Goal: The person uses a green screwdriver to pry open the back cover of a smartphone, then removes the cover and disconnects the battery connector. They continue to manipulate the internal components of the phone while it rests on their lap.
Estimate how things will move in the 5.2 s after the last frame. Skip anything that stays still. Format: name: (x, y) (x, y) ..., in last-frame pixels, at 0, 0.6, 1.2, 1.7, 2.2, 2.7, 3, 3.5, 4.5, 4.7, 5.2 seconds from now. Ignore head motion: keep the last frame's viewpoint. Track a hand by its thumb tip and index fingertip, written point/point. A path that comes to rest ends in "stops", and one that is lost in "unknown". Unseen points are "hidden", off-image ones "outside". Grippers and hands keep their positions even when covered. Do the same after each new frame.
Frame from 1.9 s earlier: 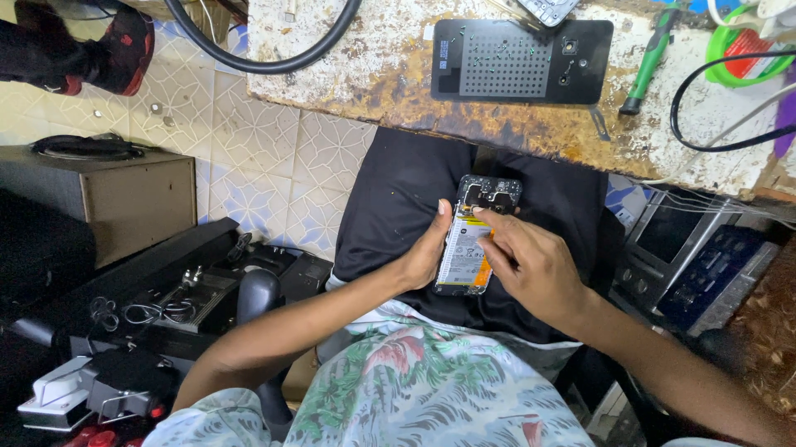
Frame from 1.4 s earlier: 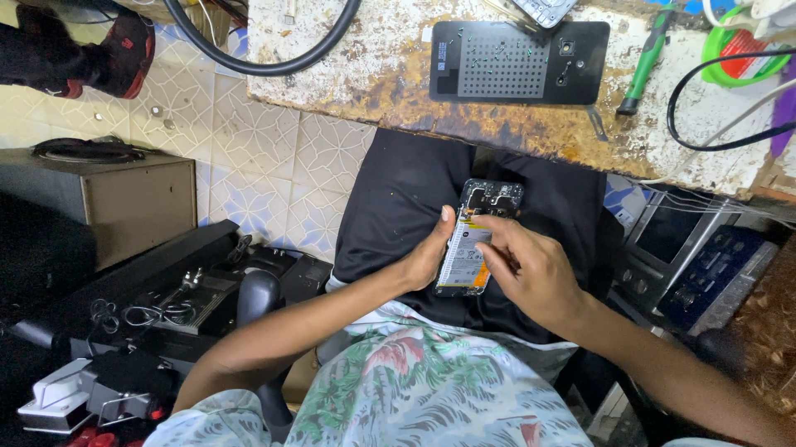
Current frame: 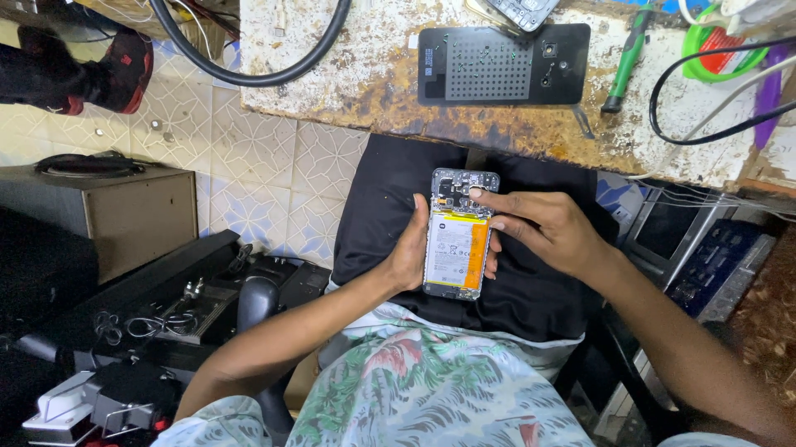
opened smartphone with exposed battery: (459, 233) (464, 235) (461, 233) (461, 233) (465, 235) (470, 241) (469, 244) (469, 246) (471, 249) stops
thin flat metal pry tool: (582, 120) (580, 118) (569, 140) (563, 161) (515, 193) (517, 197) (525, 203) (524, 205) (523, 205) (519, 206) (507, 207)
left hand: (416, 193)/(494, 218) (419, 199)/(505, 211) (427, 195)/(503, 210) (428, 195)/(504, 208) (437, 197)/(502, 216) (445, 216)/(502, 237) (440, 213)/(505, 239) (441, 210)/(509, 239) (447, 211)/(511, 248) (448, 217)/(510, 249) (456, 225)/(512, 248)
right hand: (495, 217)/(474, 191) (563, 170)/(576, 125) (566, 168)/(573, 152) (574, 166)/(580, 175) (532, 202)/(526, 196) (524, 211)/(517, 206) (539, 194)/(524, 192) (538, 197)/(526, 197) (537, 211)/(523, 207) (521, 220)/(510, 208) (514, 222)/(508, 215)

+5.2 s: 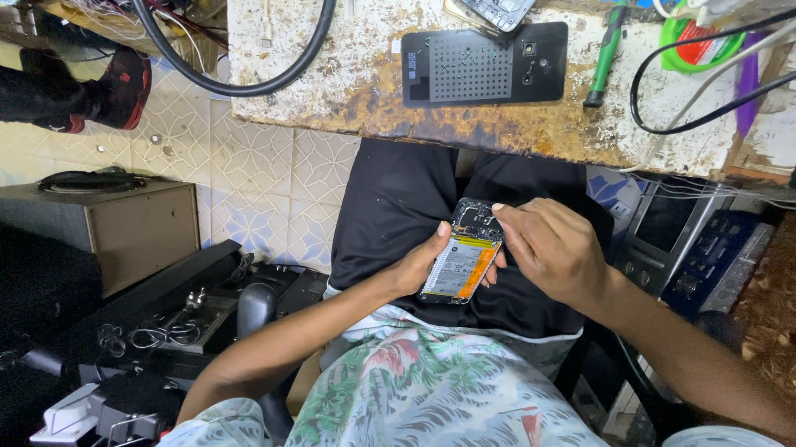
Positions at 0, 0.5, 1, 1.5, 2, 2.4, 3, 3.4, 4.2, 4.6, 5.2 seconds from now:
opened smartphone with exposed battery: (463, 251) (464, 255) (464, 253) (464, 255) (466, 260) (474, 263) (467, 255) (464, 255) (464, 258) (468, 258) (482, 263)
thin flat metal pry tool: (496, 203) (485, 205) hidden hidden hidden (505, 224) hidden hidden hidden hidden (508, 218)
left hand: (447, 223)/(505, 245) (456, 236)/(503, 251) (457, 223)/(505, 255) (459, 228)/(505, 243) (466, 247)/(501, 256) (470, 248)/(502, 283) (462, 232)/(502, 267) (459, 233)/(499, 262) (461, 238)/(494, 268) (475, 243)/(503, 266) (479, 243)/(499, 298)

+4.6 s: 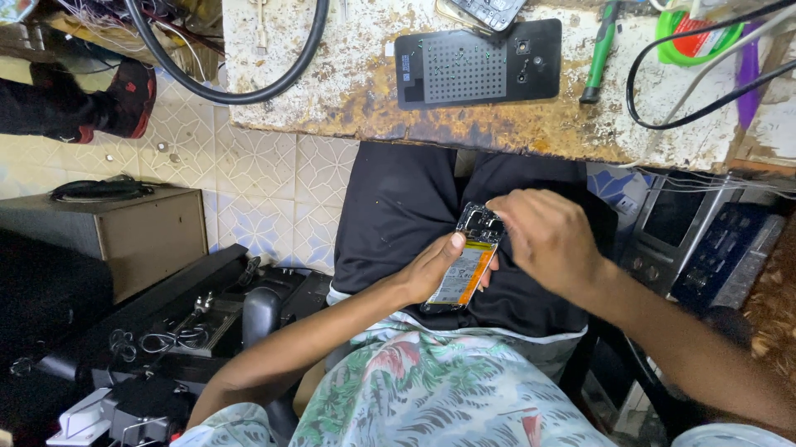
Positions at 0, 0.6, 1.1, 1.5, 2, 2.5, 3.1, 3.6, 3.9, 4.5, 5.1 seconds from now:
opened smartphone with exposed battery: (465, 257) (479, 262) (480, 263) (474, 258) (468, 262) (466, 262) (464, 260) (459, 262) (455, 263) (455, 273) (464, 279)
left hand: (471, 242)/(501, 264) (475, 242)/(497, 297) (474, 246)/(502, 290) (469, 230)/(508, 267) (465, 224)/(507, 266) (470, 221)/(500, 274) (463, 212)/(504, 263) (465, 218)/(500, 265) (466, 222)/(501, 260) (483, 238)/(495, 278) (493, 279)/(487, 300)
right hand: (500, 212)/(491, 210) (509, 207)/(500, 214) (511, 211)/(503, 217) (508, 203)/(496, 200) (525, 203)/(509, 202) (525, 205)/(518, 213) (502, 203)/(490, 207) (486, 212)/(503, 218) (483, 216)/(497, 220) (487, 221)/(489, 229) (506, 223)/(491, 225)

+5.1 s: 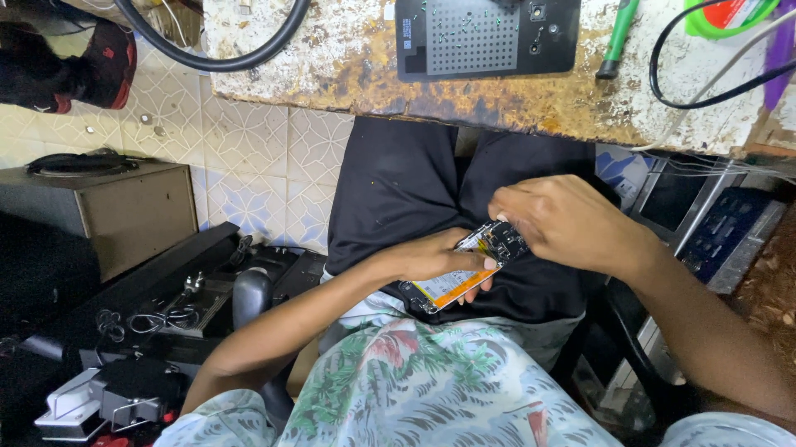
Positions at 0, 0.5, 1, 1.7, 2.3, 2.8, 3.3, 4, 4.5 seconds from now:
opened smartphone with exposed battery: (464, 267) (468, 255) (468, 248) (459, 215) (461, 220) (461, 224) (457, 219) stops
thin flat metal pry tool: hidden hidden (512, 204) (496, 185) (492, 189) stops
left hand: (495, 268)/(487, 289) (489, 233)/(501, 265) (474, 223)/(501, 244) (466, 196)/(480, 181) (468, 217)/(482, 201) (470, 229)/(478, 202) (458, 213)/(481, 197) (436, 208)/(479, 202) (454, 207)/(480, 195)
right hand: (511, 210)/(494, 211) (506, 198)/(500, 200) (519, 191)/(505, 196) (507, 190)/(500, 182) (502, 191)/(494, 187) (489, 199)/(483, 204) (493, 182)/(481, 177) (497, 185)/(486, 177) (496, 190)/(483, 183)

